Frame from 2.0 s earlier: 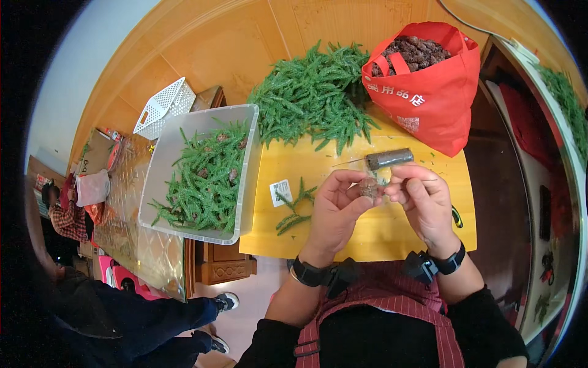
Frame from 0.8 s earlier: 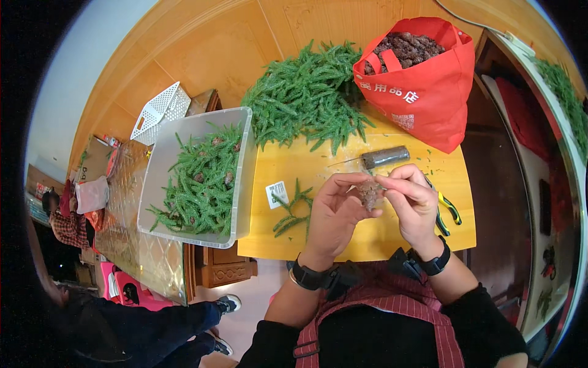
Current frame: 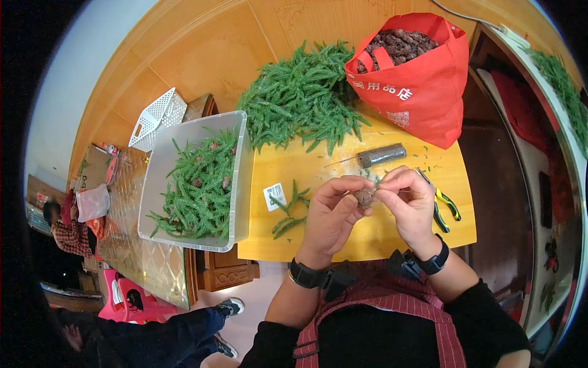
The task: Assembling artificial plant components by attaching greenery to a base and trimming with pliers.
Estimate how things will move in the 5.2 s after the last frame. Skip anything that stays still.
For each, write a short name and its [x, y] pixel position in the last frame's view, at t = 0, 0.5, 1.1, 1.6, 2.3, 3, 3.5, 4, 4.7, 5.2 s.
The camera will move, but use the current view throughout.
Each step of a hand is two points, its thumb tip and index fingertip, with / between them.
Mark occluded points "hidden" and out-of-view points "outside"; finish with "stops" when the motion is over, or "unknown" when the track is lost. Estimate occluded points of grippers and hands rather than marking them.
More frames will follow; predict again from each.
small brown pine cone with wire: [364, 198] [358, 207] [361, 207] [364, 208] [372, 231] [369, 222] [375, 227] [380, 228] [376, 226] [375, 223]
left hand: [347, 199]/[355, 185] [341, 201]/[355, 195] [353, 202]/[364, 193] [356, 204]/[366, 195] [367, 223]/[379, 220] [362, 215]/[373, 210] [367, 216]/[379, 212] [368, 219]/[380, 214] [369, 217]/[378, 212] [368, 217]/[376, 211]
right hand: [378, 194]/[384, 187] [377, 205]/[380, 199] [379, 203]/[385, 202] [377, 206]/[386, 203] [376, 202]/[361, 198] [382, 213]/[367, 194] [392, 243]/[376, 210] [388, 239]/[380, 219] [385, 228]/[387, 220] [386, 219]/[389, 214]

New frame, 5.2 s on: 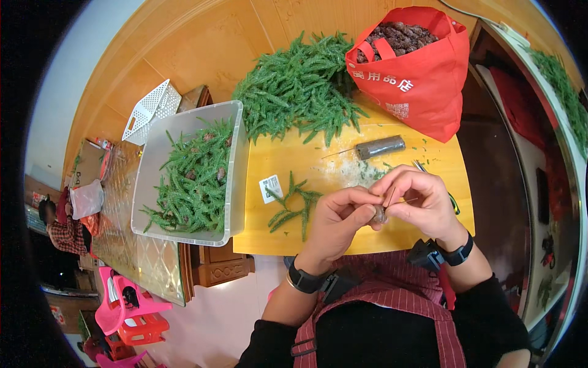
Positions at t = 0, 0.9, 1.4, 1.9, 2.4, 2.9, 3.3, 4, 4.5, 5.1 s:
small brown pine cone with wire: [378, 214] [365, 197] [372, 195] [370, 200] [373, 191] [371, 187] [370, 187] [364, 182] [390, 199] [395, 203]
yellow and black needle-nose pliers: [439, 187] [434, 185] [430, 201] [422, 203] [420, 202] [420, 201] [421, 201] [439, 191] [427, 188] [435, 186]
left hand: [370, 209]/[378, 203] [354, 188]/[364, 181] [360, 183]/[372, 180] [358, 187]/[368, 184] [370, 193]/[370, 182] [368, 190]/[370, 179] [370, 192]/[371, 178] [366, 187]/[362, 172] [390, 206]/[389, 192] [314, 206]/[301, 200]
right hand: [389, 211]/[392, 205] [439, 203]/[442, 185] [437, 225]/[442, 219] [429, 221]/[440, 213] [426, 219]/[441, 217] [426, 218]/[442, 216] [427, 219]/[443, 217] [443, 216]/[455, 214] [430, 206]/[430, 194] [399, 206]/[394, 192]

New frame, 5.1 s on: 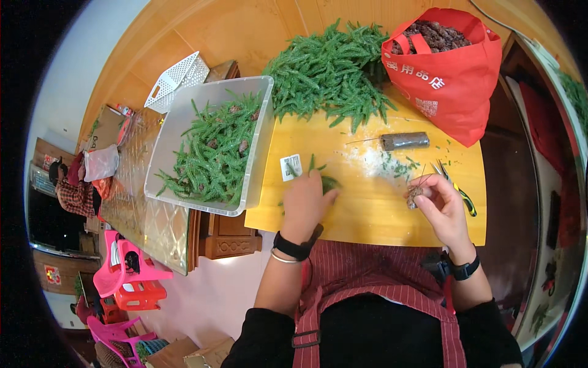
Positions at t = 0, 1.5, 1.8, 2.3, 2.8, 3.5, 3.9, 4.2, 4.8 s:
small brown pine cone with wire: [415, 196] [420, 203] [420, 204] [419, 197] [421, 200] [412, 201] [411, 192] [411, 182] [408, 177]
green artificial pine sprig: [318, 181] [407, 181] [405, 180] [401, 172] [401, 176] [402, 171] [402, 173] [407, 170] [405, 167]
left hand: [333, 190]/[321, 182] [392, 185]/[388, 167] [392, 183]/[387, 167] [387, 182]/[384, 165] [389, 184]/[385, 169] [383, 176]/[380, 163] [384, 174]/[380, 160] [396, 179]/[394, 165] [395, 173]/[393, 162]

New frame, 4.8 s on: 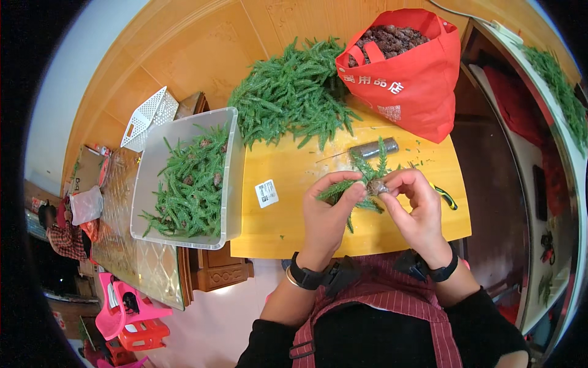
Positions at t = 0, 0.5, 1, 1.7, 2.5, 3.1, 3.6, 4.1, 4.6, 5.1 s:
small brown pine cone with wire: [376, 188] [377, 187] [374, 184] [384, 215] [380, 216] [377, 208] [378, 205] [382, 197] [388, 193] [406, 187]
green artificial pine sprig: [363, 183] [364, 181] [363, 182] [372, 208] [376, 207] [372, 201] [371, 197] [372, 187] [374, 185] [380, 175]
left hand: [361, 187]/[359, 176] [359, 182]/[358, 176] [367, 189]/[356, 175] [379, 221]/[370, 207] [373, 219]/[362, 202] [371, 207]/[358, 188] [372, 207]/[360, 187] [366, 198]/[359, 183] [371, 198]/[362, 186] [370, 188]/[359, 179]
right hand: [385, 197]/[392, 185] [385, 194]/[393, 186] [381, 195]/[392, 183] [390, 203]/[372, 164] [392, 191]/[374, 172] [394, 192]/[393, 184] [391, 193]/[394, 182] [389, 213]/[396, 187] [394, 206]/[406, 184] [409, 196]/[416, 183]

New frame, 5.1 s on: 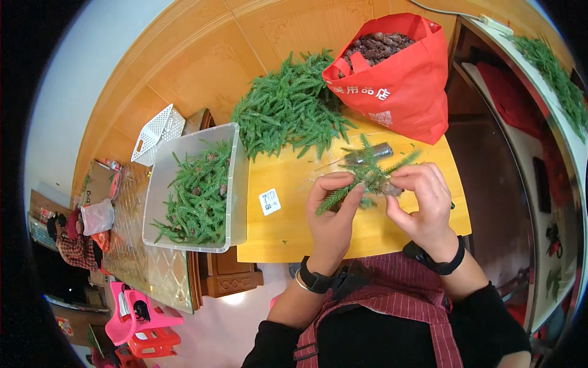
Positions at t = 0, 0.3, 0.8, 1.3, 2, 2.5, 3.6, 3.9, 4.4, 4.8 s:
small brown pine cone with wire: [391, 188] [422, 196] [503, 345] [442, 228] [407, 234] [404, 229] [398, 222] [396, 223] stops
green artificial pine sprig: [367, 178] [370, 184] [383, 199] [385, 205] [386, 210] [390, 213] [386, 210] [385, 211] [382, 214] [384, 216]
left hand: [357, 190]/[347, 183] [354, 190]/[345, 182] [365, 202]/[347, 167] [374, 219]/[362, 199] [375, 222]/[363, 210] [381, 222]/[374, 204] [382, 219]/[377, 212] [381, 219]/[377, 212] [380, 223]/[375, 217] [388, 234]/[376, 221]
right hand: [396, 196]/[399, 183] [417, 211]/[417, 194] [496, 365]/outside [441, 239]/[440, 217] [406, 241]/[415, 228] [404, 236]/[413, 223] [400, 231]/[409, 217] [397, 233]/[406, 218] [395, 238]/[405, 222] [397, 238]/[402, 220]

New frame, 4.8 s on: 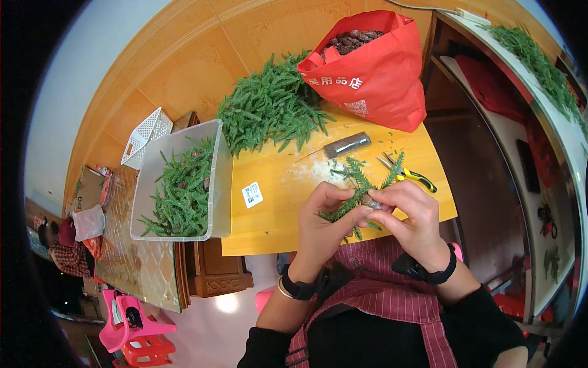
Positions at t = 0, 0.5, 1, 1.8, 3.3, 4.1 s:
small brown pine cone with wire: [371, 202] [377, 204] [374, 205] [382, 209] [382, 203] [387, 234]
green artificial pine sprig: [358, 191] [364, 191] [360, 192] [360, 192] [366, 195] [372, 230]
left hand: [364, 210]/[350, 197] [362, 211]/[357, 195] [356, 206]/[353, 194] [352, 204]/[344, 188] [366, 210]/[360, 201] [380, 242]/[376, 231]
right hand: [373, 214]/[376, 194] [377, 215]/[383, 195] [377, 214]/[380, 196] [382, 219]/[385, 202] [379, 211]/[384, 194] [379, 225]/[366, 207]

